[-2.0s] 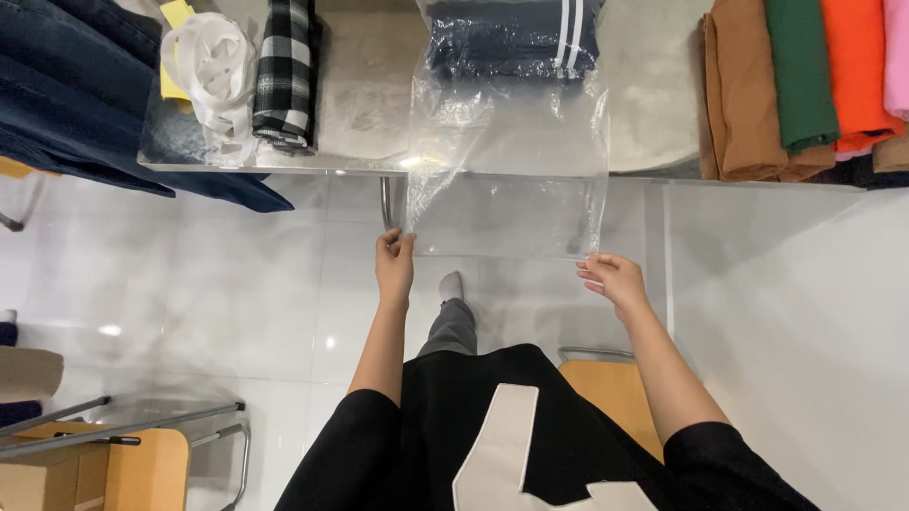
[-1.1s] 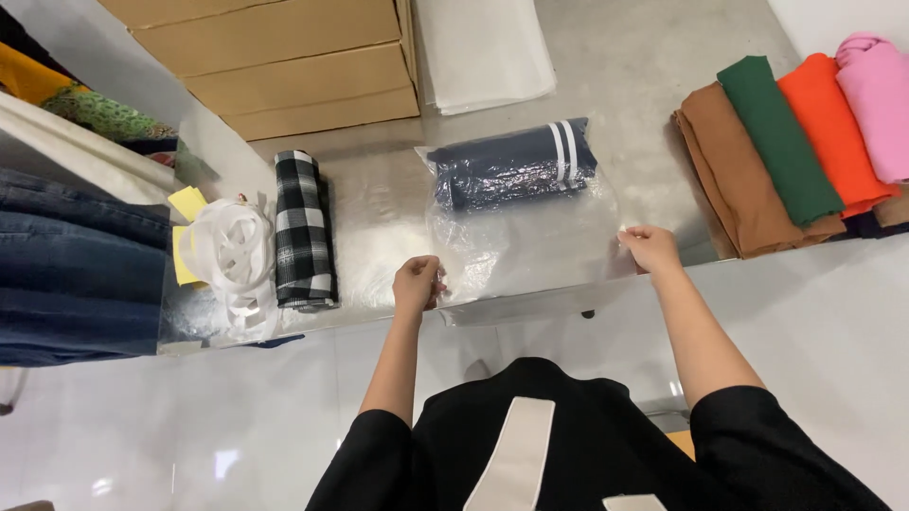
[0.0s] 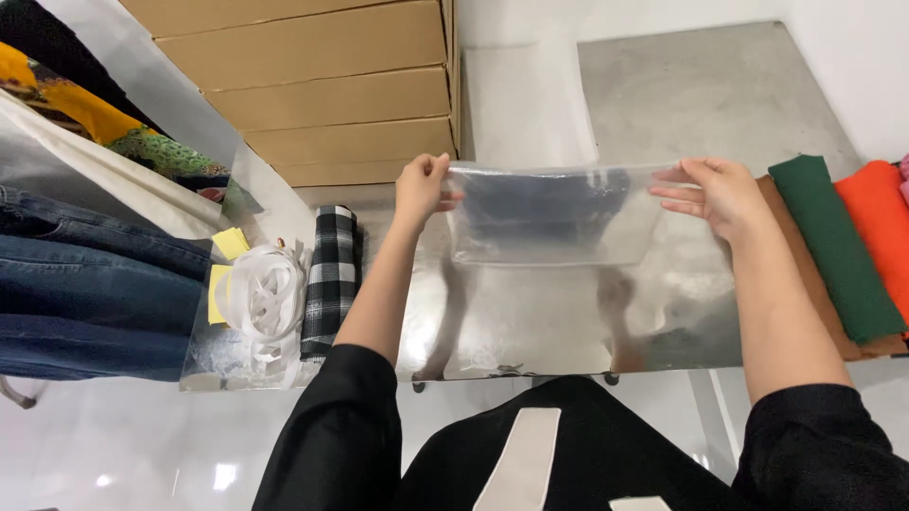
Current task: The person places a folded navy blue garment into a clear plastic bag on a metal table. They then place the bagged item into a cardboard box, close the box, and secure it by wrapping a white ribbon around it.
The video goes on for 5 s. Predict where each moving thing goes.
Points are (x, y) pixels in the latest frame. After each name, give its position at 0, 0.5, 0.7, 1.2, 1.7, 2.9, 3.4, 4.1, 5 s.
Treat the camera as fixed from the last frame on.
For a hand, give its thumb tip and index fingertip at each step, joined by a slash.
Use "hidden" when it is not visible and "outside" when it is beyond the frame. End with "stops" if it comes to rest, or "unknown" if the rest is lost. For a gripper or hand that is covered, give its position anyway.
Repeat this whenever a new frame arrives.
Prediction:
navy striped garment in clear plastic bag: (543, 210) (538, 220) (536, 258) (534, 270) (530, 275) (536, 278) (529, 290) (524, 305) (511, 316)
left hand: (445, 156)/(446, 174) (441, 247)/(435, 266) (448, 318)/(445, 328) (438, 326)/(438, 334) (437, 339)/(423, 345) (457, 259)/(451, 264) (454, 328)/(437, 312) (442, 326)/(419, 318) (407, 337)/(399, 327)
right hand: (678, 159)/(672, 173) (676, 254)/(669, 264) (651, 325)/(643, 329) (639, 338)/(639, 341) (633, 336)/(646, 329) (598, 249)/(608, 265) (627, 324)/(631, 324) (617, 262)/(626, 297) (561, 305)/(584, 300)

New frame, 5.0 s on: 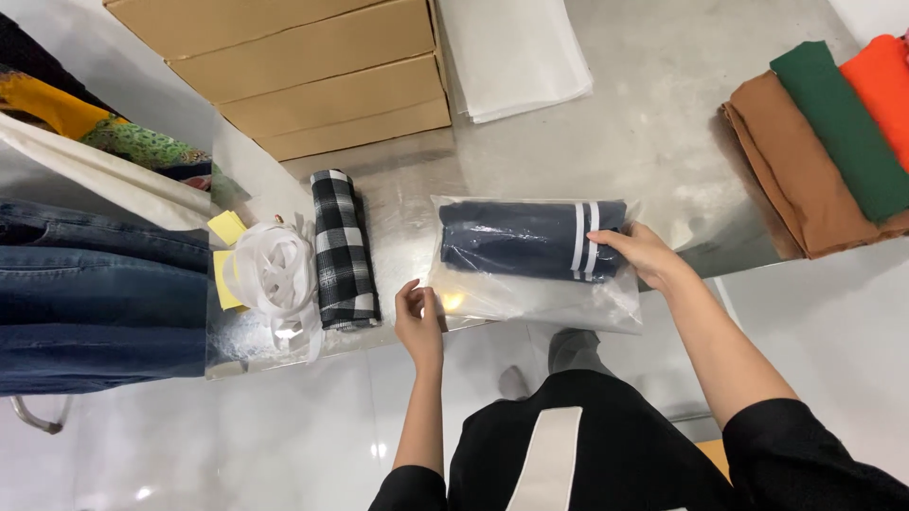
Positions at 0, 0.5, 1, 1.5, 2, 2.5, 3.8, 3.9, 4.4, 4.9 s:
navy striped garment in clear plastic bag: (534, 250) (589, 233) (681, 138) (683, 132) (691, 170) (683, 163) (675, 101) stops
left hand: (429, 293)/(418, 284) (454, 272)/(446, 260) (521, 225)/(498, 196) (517, 224)/(492, 195) (578, 197)/(574, 192) (654, 121)/(616, 123) (597, 218)/(589, 214) (582, 222)/(576, 218) outside outside
right hand: (581, 234)/(601, 227) (652, 219)/(672, 210) (735, 144)/(747, 171) (740, 127)/(754, 159) (725, 200)/(721, 232) (723, 185)/(720, 206) (667, 223)/(666, 217) (645, 231)/(640, 228) outside outside

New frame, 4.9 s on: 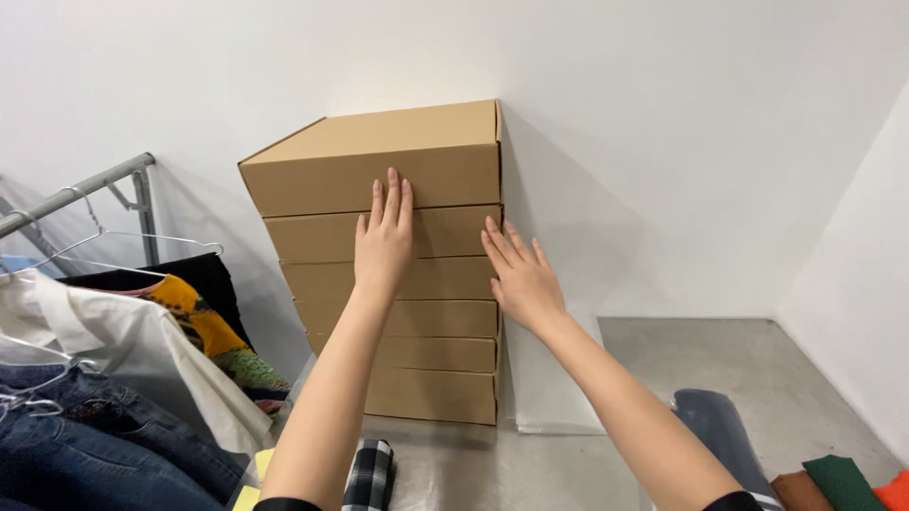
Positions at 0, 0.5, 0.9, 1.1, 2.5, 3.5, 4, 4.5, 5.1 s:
brown cardboard mailer box: (376, 156) (376, 156) (376, 156) (376, 156) (396, 159) (556, 462) outside outside outside
left hand: (398, 231)/(405, 184) (393, 233)/(405, 190) (408, 297)/(399, 241) (411, 299)/(401, 246) (400, 226)/(397, 149) outside outside outside (568, 447)/(602, 421)
right hand: (497, 282)/(483, 236) (503, 301)/(490, 260) (507, 322)/(495, 280) (507, 325)/(494, 280) (494, 289)/(491, 252) (759, 475)/(703, 449) outside outside outside

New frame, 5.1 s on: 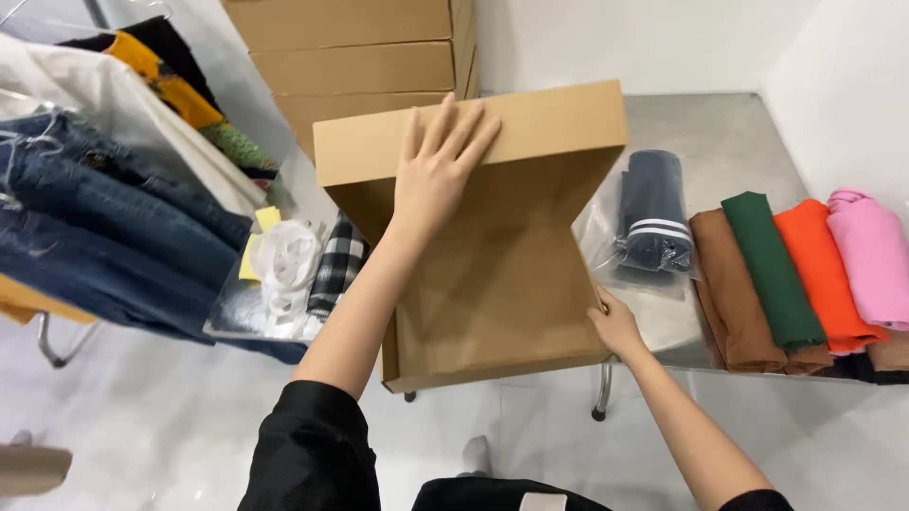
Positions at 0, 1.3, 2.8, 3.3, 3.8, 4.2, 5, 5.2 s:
navy striped garment in clear plastic bag: (649, 216) (652, 213) (659, 219) (664, 220) (649, 247) (672, 232) (471, 294) (477, 288)
brown cardboard mailer box: (486, 270) (475, 240) stops
left hand: (469, 150)/(497, 123) (632, 265)/(636, 246) (633, 260)/(603, 252) (647, 271)/(628, 247) (575, 236)/(607, 251) (571, 207)/(612, 220) (426, 263)/(412, 273) (422, 258)/(413, 273)
right hand: (588, 308)/(588, 278) (714, 238)/(675, 277) (711, 237)/(692, 254) (687, 235)/(676, 252) (683, 264)/(668, 274) (729, 279)/(712, 276) (534, 251)/(545, 250) (535, 253)/(559, 239)

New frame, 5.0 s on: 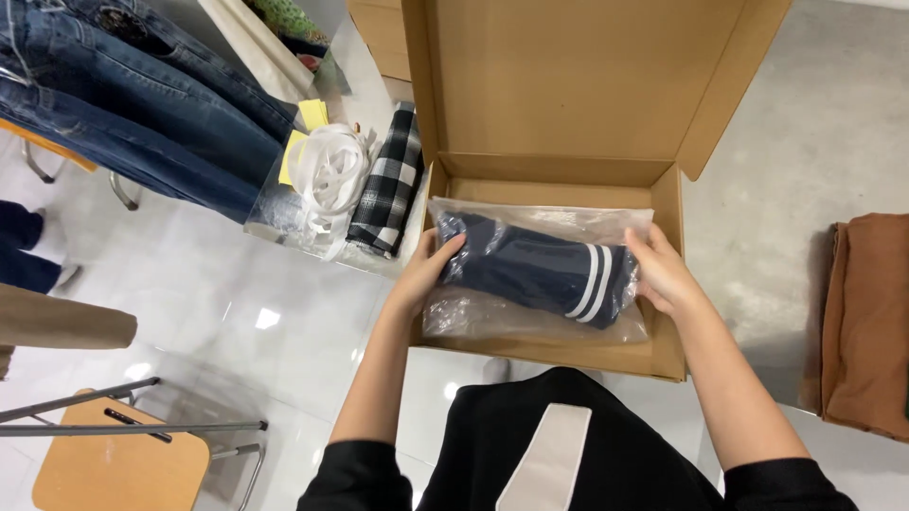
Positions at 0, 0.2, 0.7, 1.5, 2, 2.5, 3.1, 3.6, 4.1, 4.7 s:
navy striped garment in clear plastic bag: (535, 273) (543, 262) (528, 246) (528, 246) hidden hidden hidden hidden hidden hidden
brown cardboard mailer box: (554, 199) (554, 199) (554, 199) (575, 201) (575, 260) (572, 279) (569, 293) (566, 291) (572, 248) (588, 156)
left hand: (488, 231)/(467, 225) (483, 209)/(469, 215) (424, 235)/(428, 222) (429, 235)/(436, 213) (386, 258)/(401, 229) (438, 332)/(424, 307) (443, 342)/(430, 321) (445, 350)/(435, 331) (344, 287)/(399, 259) (340, 170)/(385, 141)
right hand: (627, 224)/(639, 218) (627, 227)/(663, 210) (718, 147)/(716, 116) (721, 230)/(760, 201) (725, 378)/(722, 383) (704, 420)/(683, 416) (718, 407)/(763, 395) (683, 365)/(698, 347) (831, 319)/(768, 287) (836, 234)/(813, 191)

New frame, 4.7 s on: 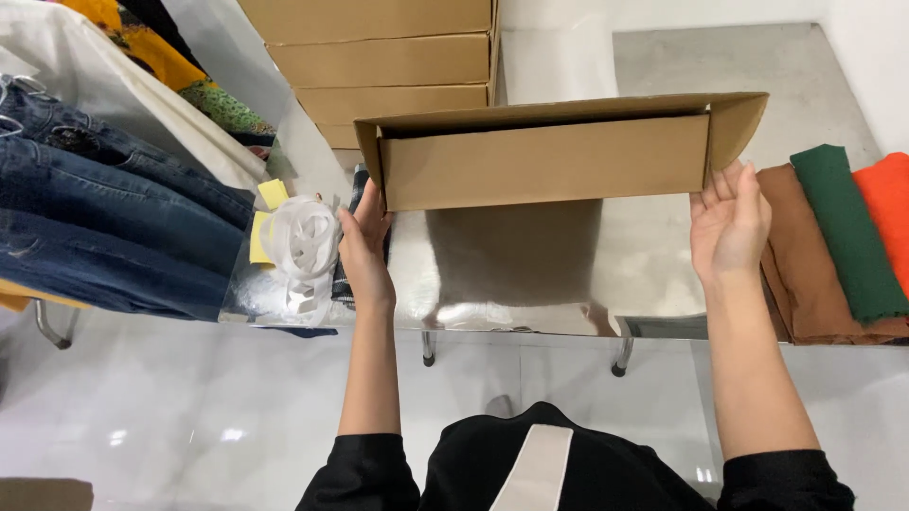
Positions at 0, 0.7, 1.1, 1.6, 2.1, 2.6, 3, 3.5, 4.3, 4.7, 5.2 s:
brown cardboard mailer box: (547, 159) (536, 126) (537, 124) (532, 124) (515, 210) (515, 217) stops
left hand: (341, 212)/(371, 184) (337, 97)/(371, 73) (342, 85)/(366, 72) (400, 125)/(380, 98) (397, 253)/(395, 241) (411, 279)/(399, 267) (367, 282)/(363, 276) (322, 275)/(308, 268) (322, 279)/(307, 270) (308, 275)/(298, 266) (303, 260)/(277, 251)
right hand: (748, 167)/(720, 144) (755, 108)/(746, 79) (757, 49)/(731, 46) (679, 119)/(699, 104) (661, 241)/(653, 230) (468, 267)/(473, 237) (452, 313)/(422, 267) (423, 307)/(429, 265) (442, 285)/(443, 274) stops

